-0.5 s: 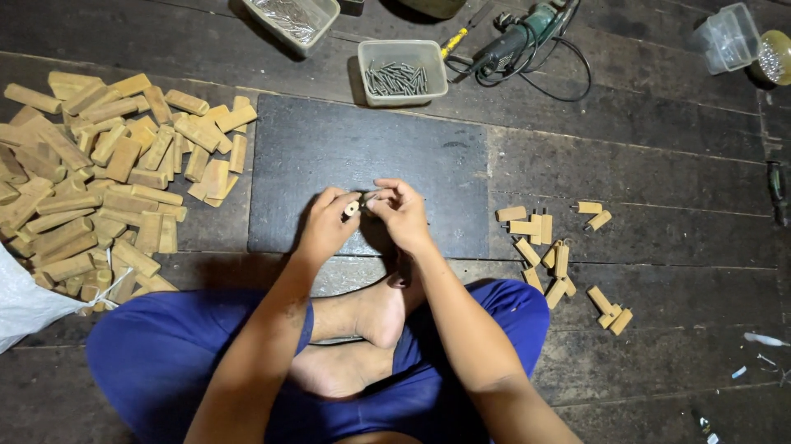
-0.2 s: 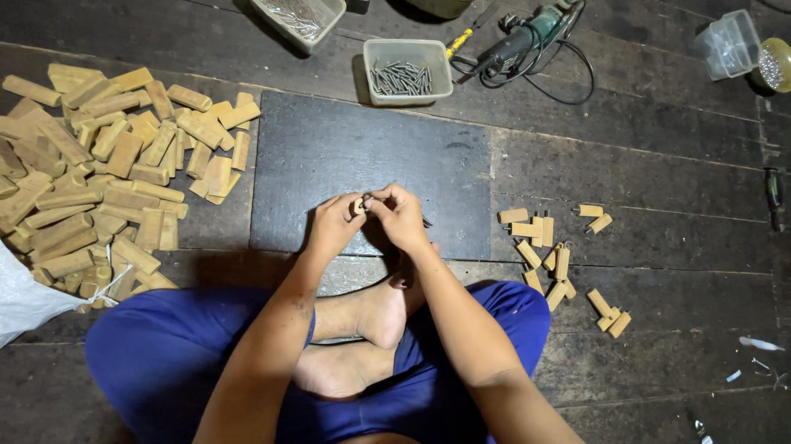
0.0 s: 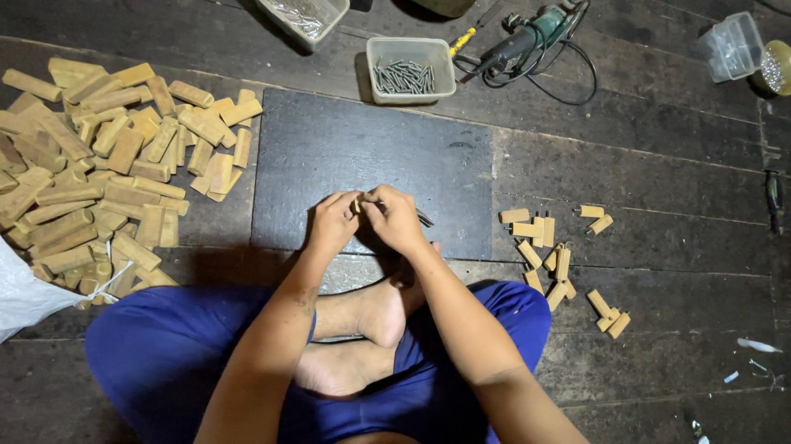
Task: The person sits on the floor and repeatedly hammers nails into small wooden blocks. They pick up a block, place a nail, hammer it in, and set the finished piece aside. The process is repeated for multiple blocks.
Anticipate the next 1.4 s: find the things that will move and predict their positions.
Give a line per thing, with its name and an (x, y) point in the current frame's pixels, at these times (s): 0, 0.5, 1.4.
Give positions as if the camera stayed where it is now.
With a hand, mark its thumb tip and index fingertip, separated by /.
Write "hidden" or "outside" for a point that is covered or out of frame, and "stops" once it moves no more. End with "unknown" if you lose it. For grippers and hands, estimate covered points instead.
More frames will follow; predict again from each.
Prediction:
right hand: (363, 204)/(368, 202) (360, 207)/(363, 213) (402, 256)/(418, 239)

